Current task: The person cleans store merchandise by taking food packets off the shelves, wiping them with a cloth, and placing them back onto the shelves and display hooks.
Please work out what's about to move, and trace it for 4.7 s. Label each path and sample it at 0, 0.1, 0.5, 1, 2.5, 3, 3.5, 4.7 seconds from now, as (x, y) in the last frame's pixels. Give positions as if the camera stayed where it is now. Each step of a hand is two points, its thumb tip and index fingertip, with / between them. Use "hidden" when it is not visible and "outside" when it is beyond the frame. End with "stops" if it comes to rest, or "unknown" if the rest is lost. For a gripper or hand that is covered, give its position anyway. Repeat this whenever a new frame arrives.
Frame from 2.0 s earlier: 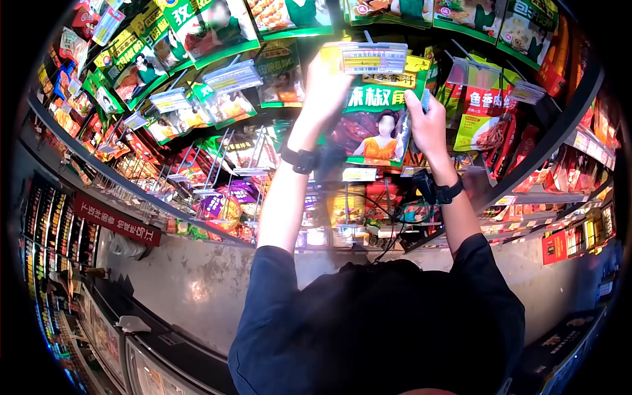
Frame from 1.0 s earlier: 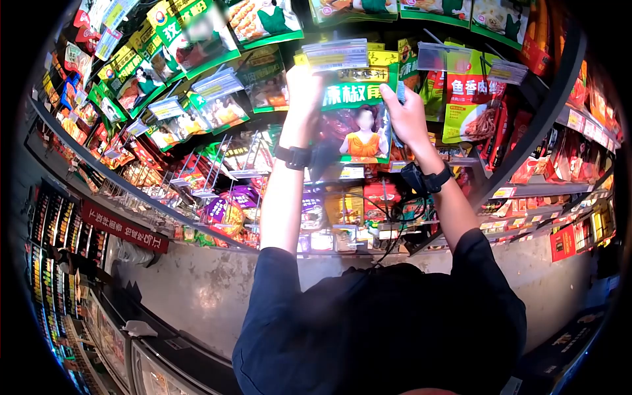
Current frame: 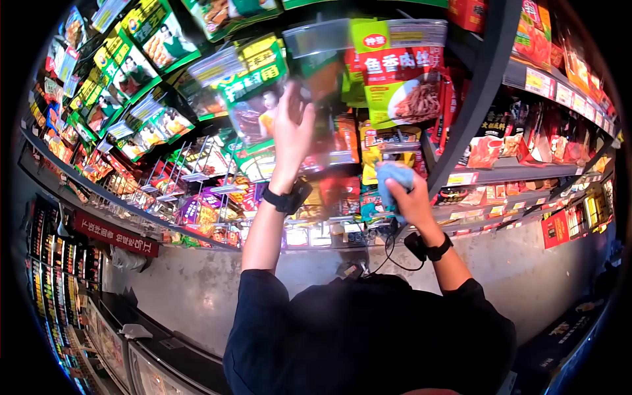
blue cleaning cloth: (393, 181) (401, 192) (427, 213) (407, 207) (286, 209) (286, 192) (309, 183) (300, 196)
green packet of chili powder: (321, 74) (321, 74) (322, 72) (321, 94) (277, 187) (267, 186) (289, 189) (273, 196)
left hand: (312, 104)/(293, 83) (329, 97)/(308, 80) (327, 86)/(322, 84) (301, 119)/(304, 113) (270, 204)/(294, 200) (257, 200)/(286, 190) (276, 207)/(309, 192) (271, 220)/(289, 195)
right hand: (388, 180)/(385, 168) (398, 195)/(393, 185) (424, 213)/(419, 203) (405, 207)/(397, 198) (283, 216)/(279, 197) (281, 200)/(277, 176) (305, 186)/(301, 173) (290, 204)/(286, 183)

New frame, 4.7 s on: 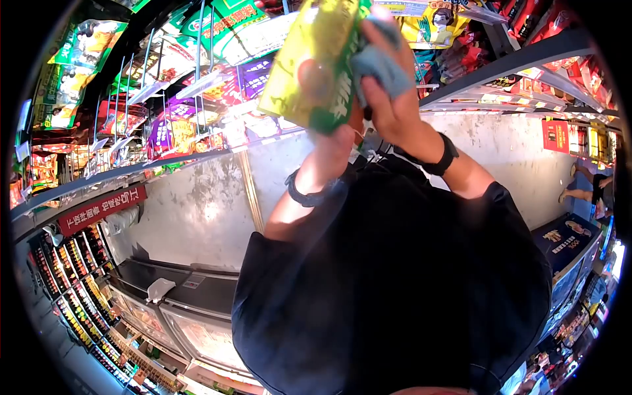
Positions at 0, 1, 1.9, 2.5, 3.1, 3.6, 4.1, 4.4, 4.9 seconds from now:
blue cleaning cloth: (380, 65) (393, 62) (366, 117) (363, 125) (395, 121) (466, 79) (504, 68) (505, 76) (511, 88)
green packet of chili powder: (326, 69) (337, 40) (310, 86) (306, 86) (352, 88) (394, 70) outside hidden hidden
left hand: (334, 121)/(340, 65) (349, 63)/(311, 37) unknown
right hand: (355, 81)/(346, 42) (382, 59)/(358, 37) (349, 140)/(332, 114) (353, 147)/(338, 125) (361, 177)/(363, 81) (444, 97)/(436, 83) (508, 65)/(492, 42) (508, 76)/(493, 56) (514, 86)/(499, 68)

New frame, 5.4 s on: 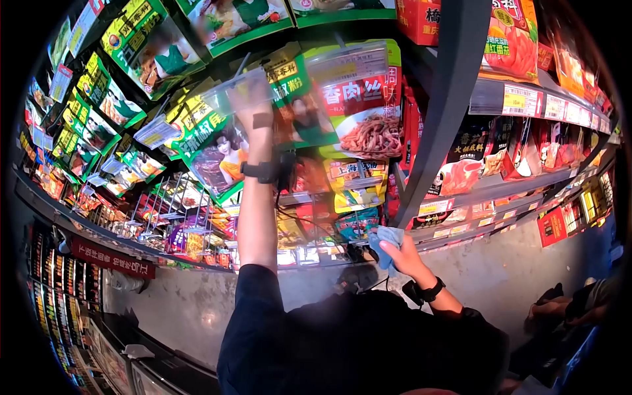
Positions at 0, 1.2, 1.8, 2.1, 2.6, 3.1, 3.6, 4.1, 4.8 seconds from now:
blue cleaning cloth: (386, 245) (239, 244) (231, 245) (238, 245) (254, 244) (265, 241) (275, 239) (314, 241) (352, 256)
green packet of chili powder: (291, 101) (271, 139) stops
green packet of pork rib stew seasoning: (163, 145) (163, 145) (163, 145) (167, 149) (155, 154) (147, 166) (156, 187) (275, 229) (315, 251)
left hand: (260, 77)/(251, 74) (158, 179)/(158, 165) (160, 156)/(155, 145) (169, 156)/(171, 154) (147, 168)/(153, 166) (141, 177)/(144, 167) (156, 210)/(156, 198) (258, 253)/(261, 240) (293, 288)/(306, 245)
right hand: (381, 244)/(379, 231) (235, 248)/(237, 236) (227, 248)/(226, 235) (235, 246)/(234, 235) (249, 245)/(253, 232) (259, 243)/(263, 231) (269, 242)/(270, 234) (312, 230)/(313, 224) (342, 253)/(353, 232)

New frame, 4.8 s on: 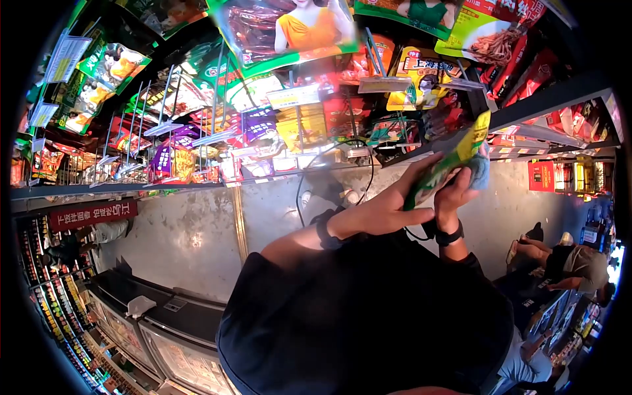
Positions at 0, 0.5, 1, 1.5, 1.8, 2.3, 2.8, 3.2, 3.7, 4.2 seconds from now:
blue cleaning cloth: (476, 172) (546, 217) (573, 235) (508, 224) (431, 211) (271, 185) (151, 203) (135, 212) (144, 224) (150, 229)
green packet of pork rib stew seasoning: (449, 163) (551, 195) (572, 202) (478, 169) (417, 165) (213, 201) (123, 224) (118, 208) (123, 213) (128, 219)
left hand: (434, 216)/(437, 154) (511, 240)/(552, 181) (542, 251)/(582, 196) (459, 243)/(474, 132) (387, 152)/(421, 108) (204, 232)/(229, 124) (140, 255)/(135, 169) (144, 235)/(159, 169) (148, 234)/(161, 188) (164, 230)/(175, 192)
right hand: (467, 166)/(474, 142) (516, 191)/(529, 167) (535, 211)/(550, 185) (469, 180)/(494, 151) (427, 187)/(433, 134) (262, 212)/(265, 148) (167, 254)/(147, 193) (156, 273)/(124, 221) (157, 277)/(136, 233) (160, 274)/(142, 231)

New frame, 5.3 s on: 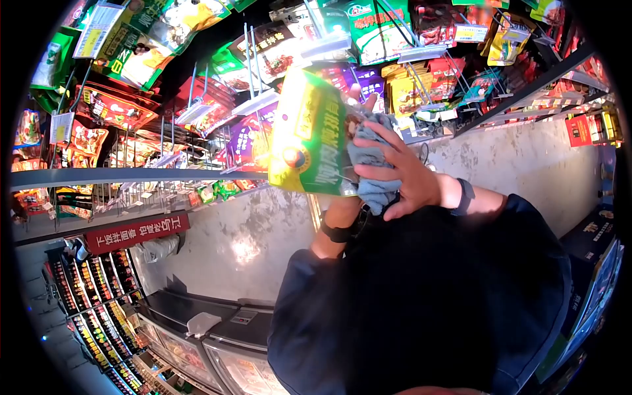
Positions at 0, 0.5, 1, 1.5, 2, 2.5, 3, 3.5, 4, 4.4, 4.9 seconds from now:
blue cleaning cloth: (375, 163) (393, 118) (442, 121) (387, 153) (422, 102) (463, 80) (489, 66) (505, 72) (511, 80) (511, 81) (505, 70)
green packet of pork rib stew seasoning: (321, 138) (362, 146) (388, 132) (349, 117) (385, 137) (424, 113) (362, 28) outside outside outside outside
left hand: (368, 155)/(360, 124) (405, 186)/(393, 146) (389, 135)/(369, 104) (365, 151)/(380, 126) (414, 129)/(394, 72) (471, 67)/(415, 18) outside outside outside unknown
right hand: (384, 223)/(354, 171) (384, 150)/(373, 96) (421, 120)/(402, 99) (380, 198)/(368, 152) (413, 138)/(407, 87) (461, 142)/(440, 80) (488, 71)/(482, 55) (505, 75)/(498, 61) (509, 84)/(505, 67) (507, 85)/(505, 67) (500, 73)/(495, 55)

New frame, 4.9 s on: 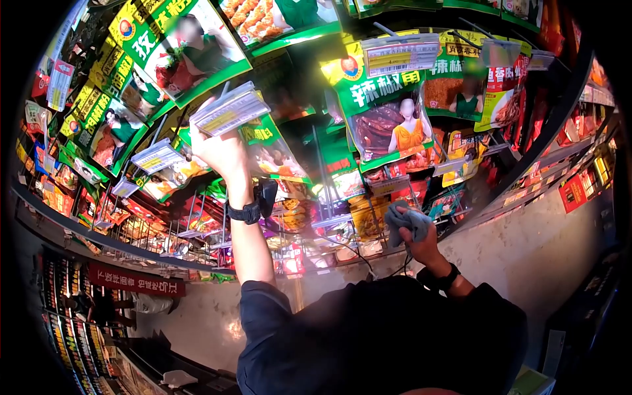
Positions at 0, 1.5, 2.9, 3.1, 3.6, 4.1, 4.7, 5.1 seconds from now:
blue cleaning cloth: (406, 225) (405, 221) (362, 219) (366, 223) (370, 225) (364, 218) (321, 232) (289, 231)
green packet of pork rib stew seasoning: (262, 146) (289, 112) stops
green packet of chicken stew seasoning: (216, 142) (216, 142) (216, 142) (224, 138) (222, 153) (249, 202) (264, 220) (257, 235)
left hand: (224, 109)/(211, 100) (247, 102)/(240, 97) (213, 165)/(200, 155) (221, 162)/(215, 154) (210, 182)/(208, 170) (239, 242)/(241, 221) (246, 255)/(277, 228) (244, 243)/(265, 230)
right hand: (398, 230)/(399, 212) (397, 228)/(398, 208) (350, 227)/(358, 205) (355, 231)/(364, 210) (362, 230)/(368, 211) (355, 223)/(363, 204) (308, 232)/(310, 213) (287, 234)/(282, 218)

